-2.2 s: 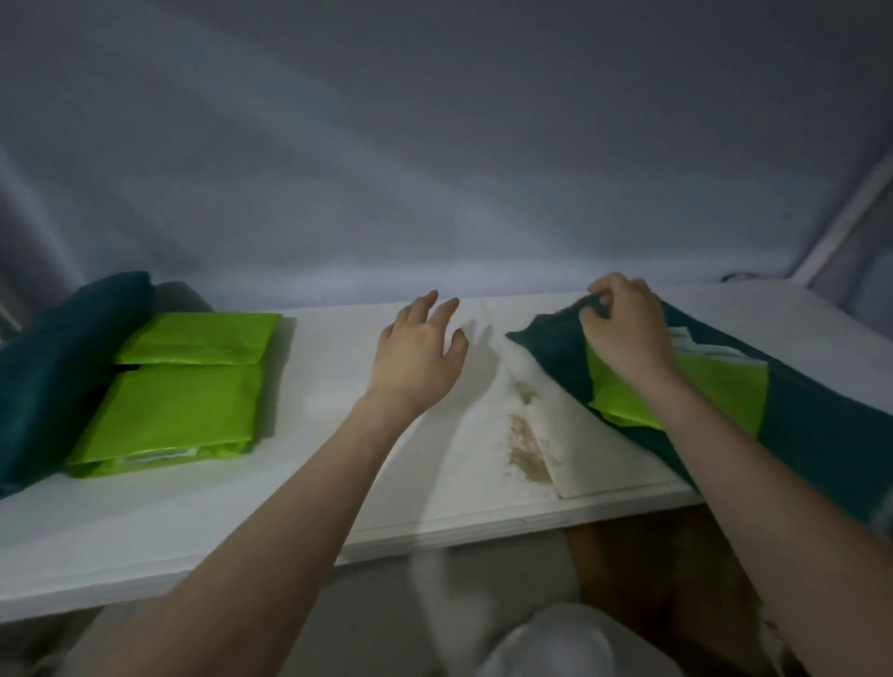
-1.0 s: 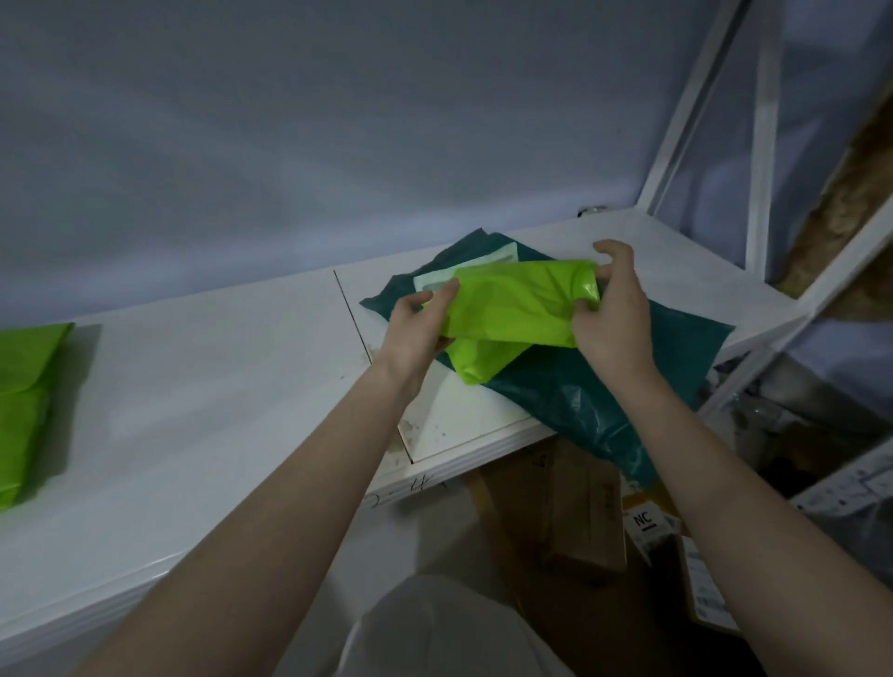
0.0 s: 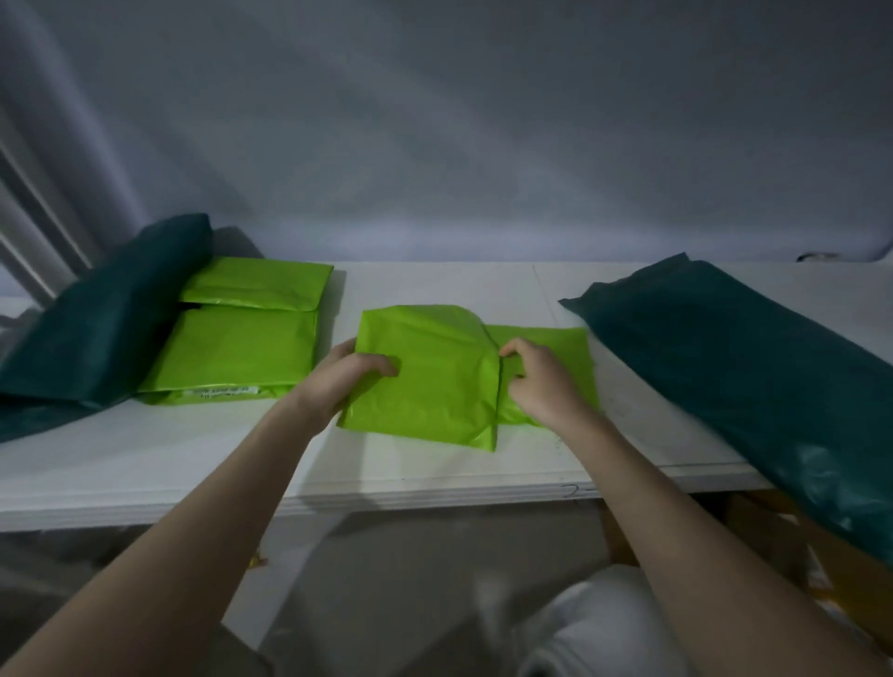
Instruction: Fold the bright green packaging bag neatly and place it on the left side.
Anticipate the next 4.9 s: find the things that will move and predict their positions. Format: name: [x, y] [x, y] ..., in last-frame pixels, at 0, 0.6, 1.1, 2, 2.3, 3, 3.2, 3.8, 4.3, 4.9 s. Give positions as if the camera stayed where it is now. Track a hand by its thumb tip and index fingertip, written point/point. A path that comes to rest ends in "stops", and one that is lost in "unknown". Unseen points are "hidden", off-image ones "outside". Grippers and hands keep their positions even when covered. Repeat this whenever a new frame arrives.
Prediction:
bright green packaging bag: [426, 377] [424, 324] [432, 378] [418, 378] [418, 378] [418, 378] [418, 378] [409, 408] [417, 410] [421, 402]
bright green packaging bag: [555, 366] [566, 361] [588, 359] [557, 361] stops
left hand: [405, 370]/[404, 350] [377, 305]/[371, 272] [391, 374]/[378, 325] [406, 404]/[400, 368] [413, 400]/[387, 355] [364, 423]/[372, 371] [362, 432]/[373, 370] [377, 359]/[375, 339] [412, 370]/[409, 336] [388, 359]/[379, 313]
right hand: [518, 380]/[499, 354] [505, 378]/[527, 360] [535, 353]/[564, 337] [416, 404]/[432, 359] [416, 400]/[436, 358] [451, 379]/[457, 362] [453, 383]/[455, 360] [442, 381]/[444, 362] [417, 361]/[409, 332] [434, 358]/[442, 318]

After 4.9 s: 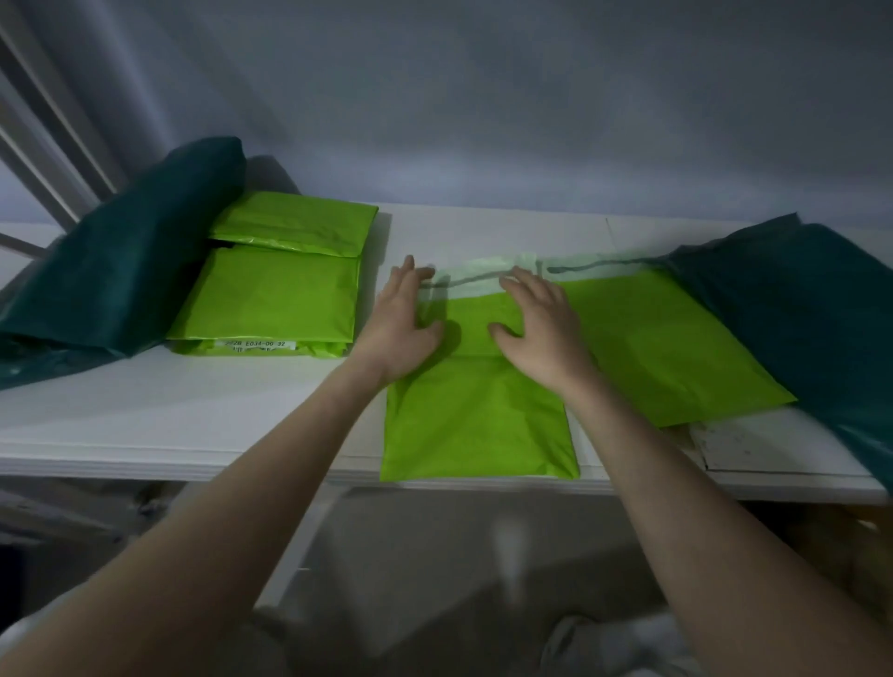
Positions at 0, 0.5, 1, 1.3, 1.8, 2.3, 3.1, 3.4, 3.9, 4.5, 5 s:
bright green packaging bag: [477, 374] [483, 385] [498, 352] [486, 323] [487, 345] [483, 348] [480, 348] [486, 349] [478, 348] stops
left hand: [440, 322]/[431, 267] [425, 352]/[409, 301] [416, 314]/[421, 314] [408, 294]/[414, 295] [426, 302]/[428, 286] [431, 336]/[427, 303] [424, 342]/[419, 301] [414, 346]/[414, 300] [464, 341]/[459, 299] [458, 344]/[462, 306] [460, 344]/[445, 310]
right hand: [490, 323]/[502, 277] [526, 354]/[555, 316] [543, 335]/[550, 318] [556, 304]/[555, 310] [552, 287]/[546, 297] [523, 347]/[530, 304] [517, 355]/[533, 302] [534, 360]/[544, 320] [473, 337]/[483, 299] [469, 348]/[471, 306] [468, 346]/[483, 299]

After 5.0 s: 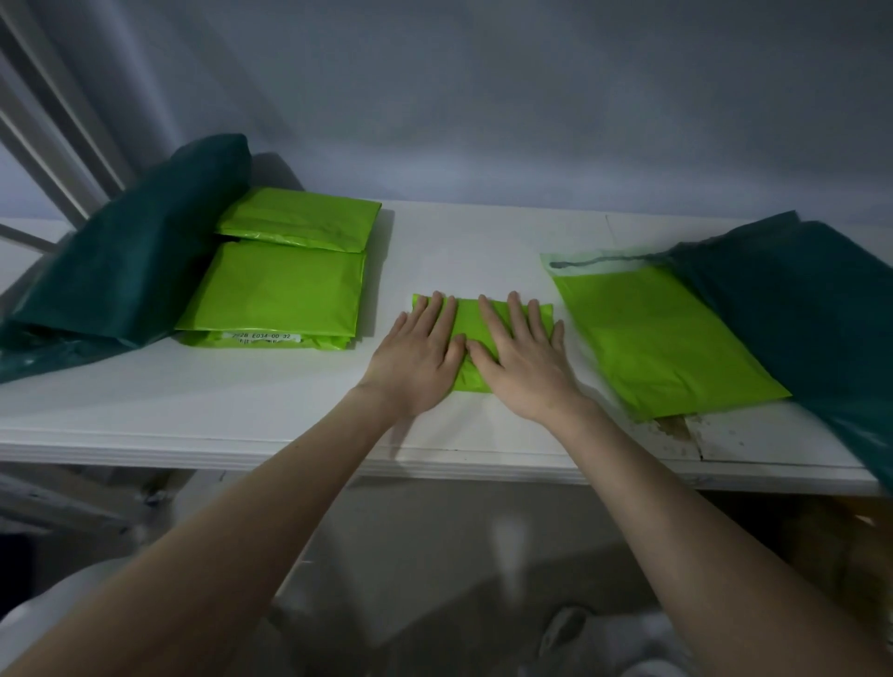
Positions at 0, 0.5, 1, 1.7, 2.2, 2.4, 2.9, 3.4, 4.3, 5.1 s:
bright green packaging bag: [474, 342] [474, 342] [486, 345] [483, 313] [488, 251] [447, 238] [368, 252] [307, 257] [302, 271] [272, 275]
left hand: [461, 337]/[447, 304] [467, 339]/[451, 297] [442, 318]/[423, 273] [429, 284]/[417, 243] [387, 262]/[401, 215] [339, 228]/[343, 184] [284, 227]/[289, 203] [242, 243]/[212, 191] [286, 278]/[255, 243] [500, 249]/[483, 208]
right hand: [469, 339]/[484, 294] [475, 334]/[488, 291] [525, 318]/[522, 278] [534, 328]/[545, 318] [565, 231]/[529, 241] [531, 249]/[514, 241] [414, 243]/[460, 192] [328, 285]/[344, 238] [299, 298]/[308, 254] [564, 259]/[578, 212]

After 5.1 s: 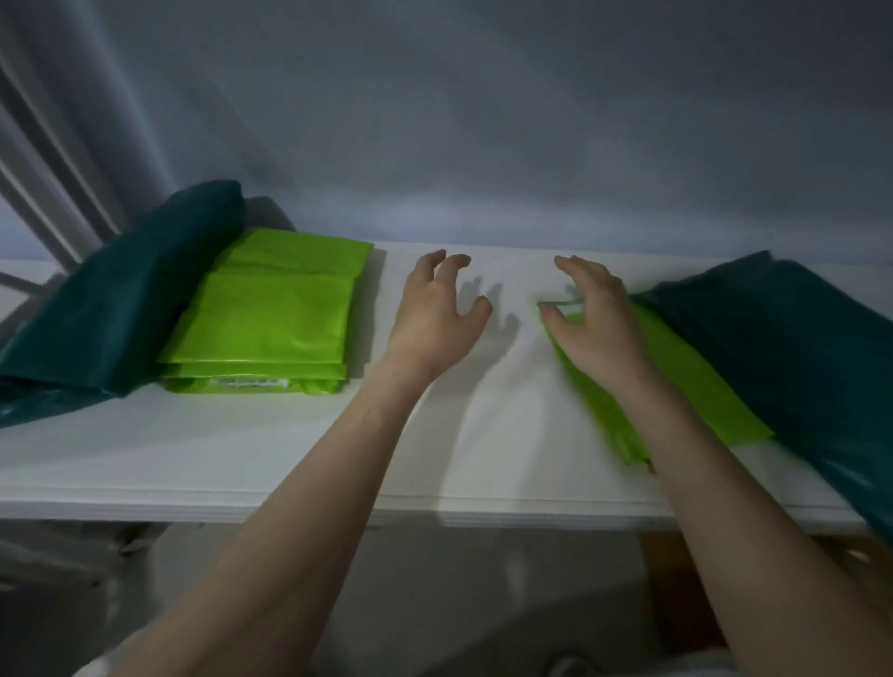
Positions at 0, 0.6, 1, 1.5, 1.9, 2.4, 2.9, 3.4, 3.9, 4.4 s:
bright green packaging bag: [670, 377] [594, 370] [561, 377] [503, 277] [484, 253] [484, 338] [476, 352] [479, 354] [476, 356] [478, 368]
left hand: [480, 294]/[463, 254] [597, 355]/[551, 325] [562, 339]/[545, 339] [463, 242]/[480, 243] [423, 265]/[431, 270] [411, 320]/[402, 315] [397, 362]/[386, 345] [404, 368]/[404, 350] [451, 355]/[449, 349] [417, 328]/[407, 316]
right hand: [543, 303]/[555, 257] [667, 359]/[689, 330] [644, 357]/[655, 337] [572, 293]/[580, 301] [533, 263]/[536, 256] [535, 307]/[550, 317] [545, 354]/[552, 373] [531, 368]/[542, 378] [500, 355]/[500, 359] [536, 357]/[545, 330]

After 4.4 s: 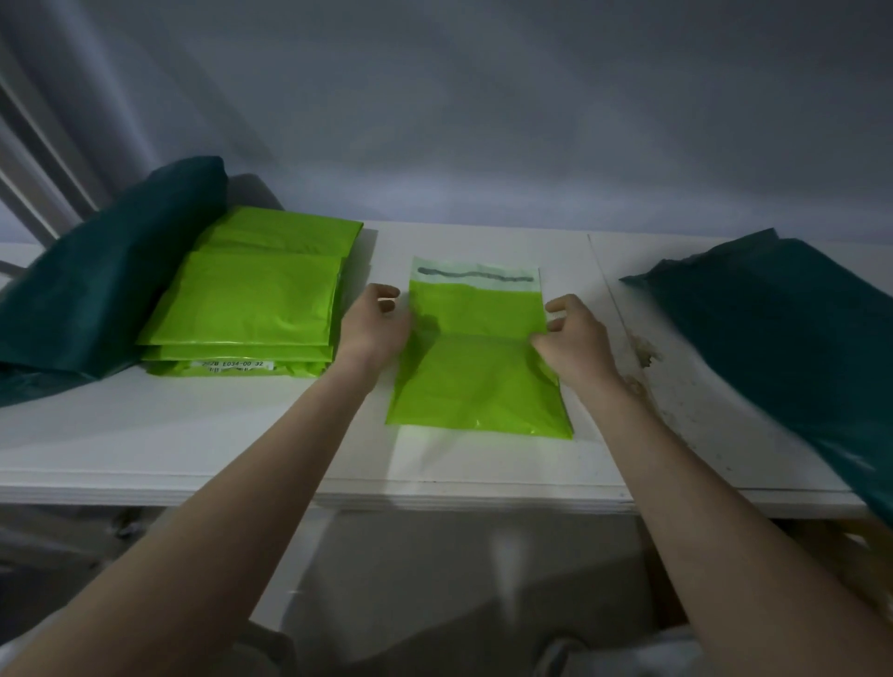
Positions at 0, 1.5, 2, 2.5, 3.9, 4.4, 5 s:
bright green packaging bag: [477, 352] [492, 353] [494, 362] stops
left hand: [413, 308]/[403, 296] [432, 316]/[428, 310] [451, 362]/[426, 311] [450, 375]/[424, 319] [483, 360]/[473, 317] [482, 359]/[478, 321] [482, 355]/[472, 314]
right hand: [535, 338]/[545, 311] [538, 314]/[544, 320] [549, 364]/[545, 319] [549, 365]/[540, 318] [486, 346]/[486, 321] [492, 351]/[481, 327] [486, 351]/[508, 315]

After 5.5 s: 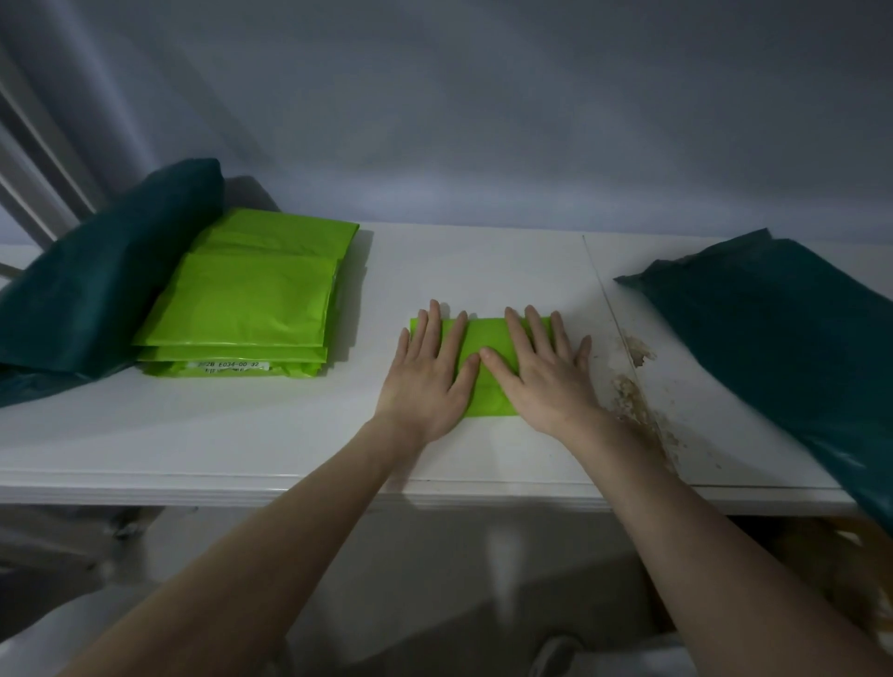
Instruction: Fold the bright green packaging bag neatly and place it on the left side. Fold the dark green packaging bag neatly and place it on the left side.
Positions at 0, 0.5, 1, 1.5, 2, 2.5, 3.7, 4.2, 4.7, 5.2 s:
bright green packaging bag: [487, 364] [476, 365] [492, 369] [491, 370] [496, 373] [497, 368] [277, 228] [242, 197] [243, 215] [217, 208]
left hand: [477, 356]/[457, 311] [410, 353]/[433, 330] [416, 432]/[416, 410] [452, 410]/[459, 350] [465, 420]/[463, 367] [455, 410]/[453, 388] [168, 147]/[195, 147] [207, 220]/[216, 189] [263, 248]/[258, 229] [393, 169]/[381, 138]
right hand: [485, 348]/[508, 307] [510, 340]/[501, 324] [430, 428]/[437, 403] [460, 418]/[471, 392] [525, 418]/[541, 367] [543, 410]/[556, 382] [372, 263]/[404, 211] [306, 203]/[328, 191] [299, 225]/[323, 200] [484, 165]/[501, 144]

